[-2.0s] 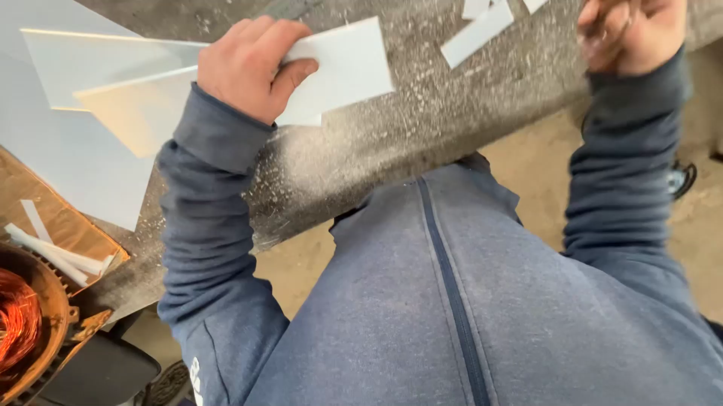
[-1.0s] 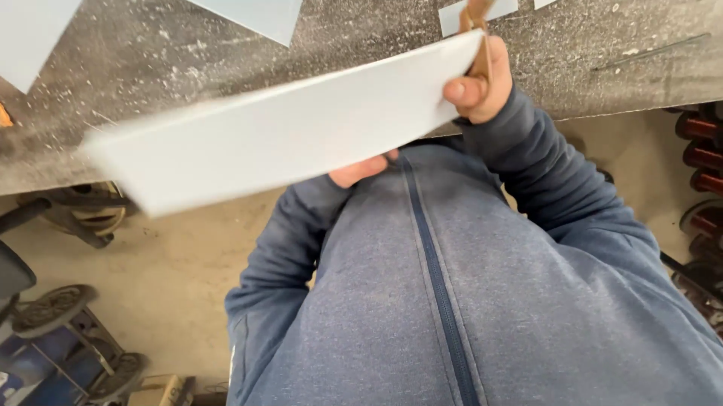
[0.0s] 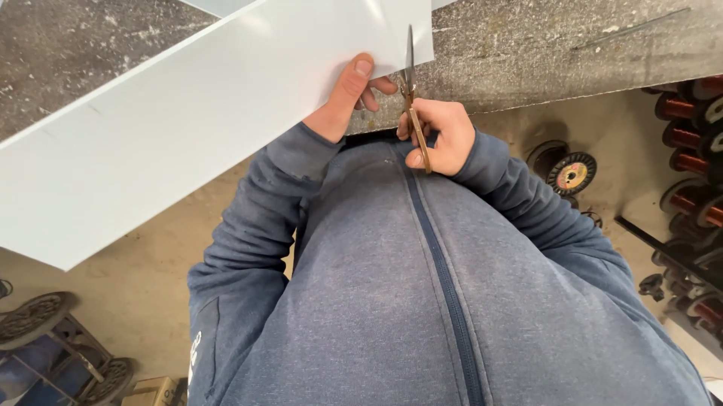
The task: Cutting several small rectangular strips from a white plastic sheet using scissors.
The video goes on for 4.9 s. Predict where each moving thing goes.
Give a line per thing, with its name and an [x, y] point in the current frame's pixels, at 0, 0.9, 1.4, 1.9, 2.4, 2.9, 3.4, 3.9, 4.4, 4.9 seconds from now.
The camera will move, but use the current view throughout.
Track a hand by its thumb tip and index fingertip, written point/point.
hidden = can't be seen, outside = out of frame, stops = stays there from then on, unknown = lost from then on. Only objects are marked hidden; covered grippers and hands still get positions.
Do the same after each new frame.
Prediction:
long white plastic sheet: [209, 118] [222, 123] [219, 123] [220, 121] [207, 118] [227, 135] [238, 117] [223, 122] [229, 103] [226, 112]
brass-handled scissors: [411, 99] [410, 98] [410, 94] [411, 90] [408, 83] [425, 77] [438, 60] [457, 64] [406, 104] [407, 106]
left hand: [362, 66]/[384, 70] [368, 70]/[389, 66] [366, 66]/[389, 66] [367, 66]/[393, 66] [365, 63]/[385, 68] [390, 82]/[401, 110] [393, 98]/[403, 101] [375, 89]/[381, 88] [379, 68]/[386, 64] [380, 73]/[388, 65]
right hand: [403, 164]/[406, 132] [402, 164]/[404, 131] [402, 161]/[413, 141] [399, 159]/[410, 140] [398, 152]/[410, 139] [413, 147]/[416, 133] [422, 114]/[421, 115] [447, 125]/[430, 106] [406, 167]/[402, 137] [414, 168]/[398, 132]

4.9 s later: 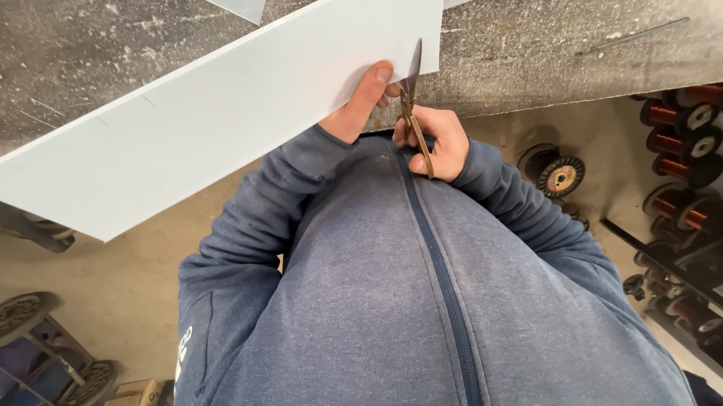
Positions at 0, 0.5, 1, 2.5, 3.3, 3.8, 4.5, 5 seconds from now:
long white plastic sheet: [226, 107] [229, 112] [231, 118] [239, 111] [225, 82] [241, 90] [252, 101] [250, 105]
brass-handled scissors: [409, 107] [410, 105] [411, 98] [424, 84] [419, 107] [408, 106] [411, 107] [413, 103]
left hand: [384, 73]/[391, 65] [387, 72]/[396, 73] [386, 71]/[397, 66] [401, 96]/[408, 101] [367, 69]/[374, 61] [385, 70]/[389, 54] [387, 76]/[400, 57] [386, 76]/[400, 63]
right hand: [415, 169]/[398, 133] [412, 169]/[403, 135] [406, 164]/[410, 141] [412, 149]/[409, 139] [424, 170]/[405, 133] [406, 164]/[396, 126] [404, 169]/[409, 145] [405, 169]/[413, 150]

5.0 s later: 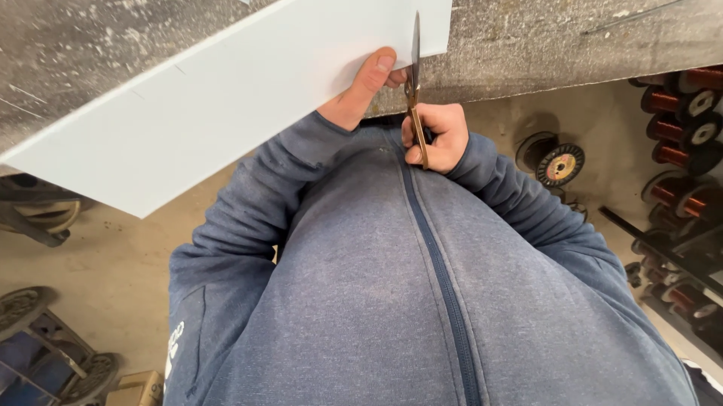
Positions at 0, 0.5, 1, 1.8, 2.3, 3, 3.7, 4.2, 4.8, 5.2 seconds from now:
long white plastic sheet: [243, 92] [218, 96] [223, 87] [248, 92] [262, 80] [232, 65] [242, 71] [254, 75] [249, 74] [246, 71]
brass-handled scissors: [413, 90] [413, 86] [415, 83] [428, 82] [462, 57] [411, 94] [412, 89] [416, 88] [416, 84] [416, 79]
left hand: [385, 61]/[400, 47] [380, 55]/[398, 46] [388, 62]/[398, 61] [405, 82]/[415, 79] [421, 101]/[435, 80] [377, 59]/[384, 51] [390, 55]/[395, 48] [395, 55]/[404, 46] stops
right hand: [404, 159]/[413, 139] [400, 154]/[411, 140] [402, 148]/[412, 138] [413, 143]/[404, 121] [433, 106]/[426, 94] [411, 159]/[400, 123] [409, 156]/[401, 124] [409, 154]/[413, 131] [404, 153]/[412, 134] [402, 147]/[414, 135]

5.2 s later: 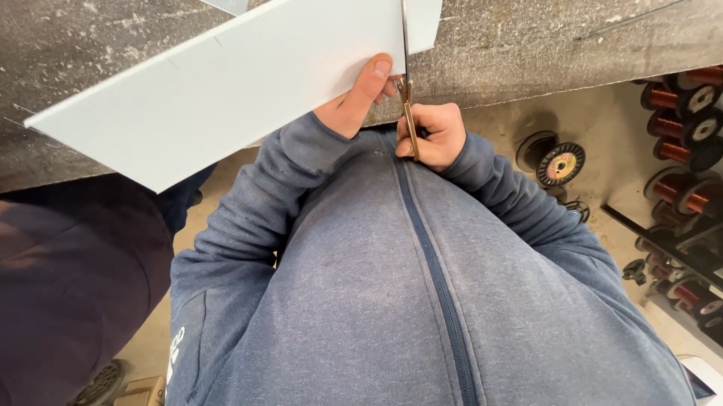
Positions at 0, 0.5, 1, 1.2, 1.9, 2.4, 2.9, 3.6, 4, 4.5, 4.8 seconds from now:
long white plastic sheet: [237, 82] [263, 81] [257, 73] [279, 74] [246, 64] [258, 70] [261, 70] [261, 71] [251, 67] [273, 74] [284, 75]
brass-handled scissors: [407, 83] [423, 78] [426, 63] [456, 49] [402, 97] [399, 94] [401, 90] [404, 88] [402, 82] [414, 78] [418, 75]
left hand: [380, 64]/[389, 53] [399, 86]/[409, 85] [387, 86]/[397, 87] [408, 104]/[418, 88] [356, 61]/[370, 54] [367, 59]/[378, 53] [372, 63]/[384, 55] [374, 64]/[386, 57] [370, 64]/[383, 57] [390, 80]/[398, 78] [395, 87]/[403, 89]
right hand: [395, 151]/[407, 138] [408, 145]/[399, 119] [406, 130]/[417, 126] [434, 118]/[422, 104] [404, 158]/[395, 127] [398, 158]/[393, 128] [398, 153]/[396, 129] [393, 153]/[403, 136] [391, 146]/[403, 137] [399, 141]/[402, 128] [406, 137]/[393, 116]

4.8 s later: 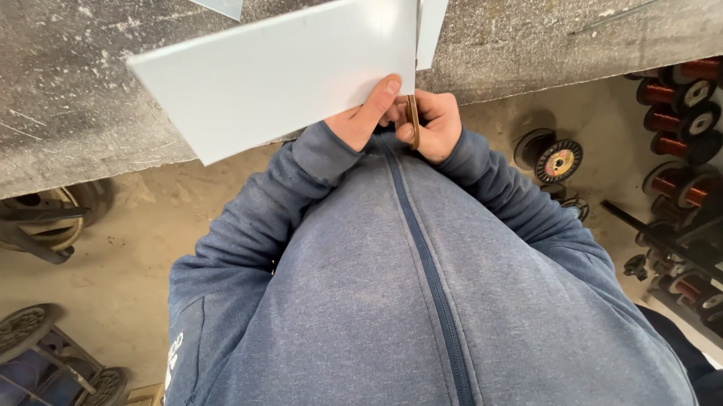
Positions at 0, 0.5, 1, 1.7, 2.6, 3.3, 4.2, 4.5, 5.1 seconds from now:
long white plastic sheet: [280, 76] [310, 63] [245, 58] [264, 66] [275, 68] [265, 60] [294, 65] [304, 70] [256, 42]
brass-handled scissors: [415, 73] [451, 45] [396, 88] [391, 90] [395, 87] [394, 83] [407, 71] [429, 53] [408, 79]
left hand: [391, 85]/[399, 87] [408, 100]/[417, 81] [342, 52]/[355, 51] [367, 61]/[377, 56] [375, 61]/[380, 55] [371, 60]/[381, 64] [390, 86]/[397, 88] [398, 98]/[408, 88] [338, 47]/[352, 56]
right hand: [403, 135]/[390, 115] [420, 95]/[418, 93] [402, 153]/[393, 128] [388, 153]/[392, 131] [390, 151]/[399, 135] [385, 146]/[398, 136] [396, 137]/[388, 120] [416, 116]/[402, 100] [409, 143]/[395, 118]

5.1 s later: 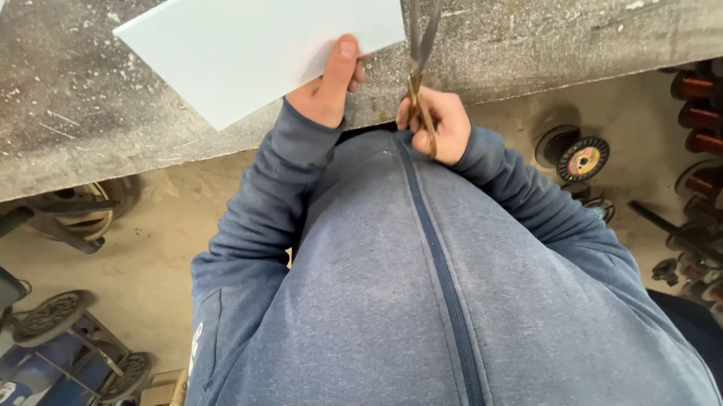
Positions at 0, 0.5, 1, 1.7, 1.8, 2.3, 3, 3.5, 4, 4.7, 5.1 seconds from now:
long white plastic sheet: [265, 45] [296, 58] [302, 58] [305, 61] [300, 59] [289, 53] [328, 62] [355, 60] [312, 41] [319, 49] [321, 50]
brass-handled scissors: [416, 79] [400, 87] [401, 85] [405, 86] [405, 83] [405, 80] [422, 73] [463, 52] [398, 97] [400, 91] [400, 88]
left hand: [346, 48]/[360, 57] [376, 54]/[383, 53] [379, 55]/[385, 53] [380, 63]/[389, 55] [379, 62]/[388, 55] [376, 60]/[389, 60] [402, 84]/[410, 85] [387, 95]/[399, 78] [363, 56]/[372, 52] [373, 57]/[383, 51] [375, 56]/[382, 49]
right hand: [416, 142]/[404, 118] [399, 151]/[395, 123] [399, 151]/[401, 128] [397, 152]/[405, 134] [396, 150]/[407, 134] [395, 144]/[407, 134] [402, 130]/[407, 120] [428, 100]/[432, 96] [403, 159]/[396, 130] [400, 154]/[398, 127] [399, 154]/[398, 128]

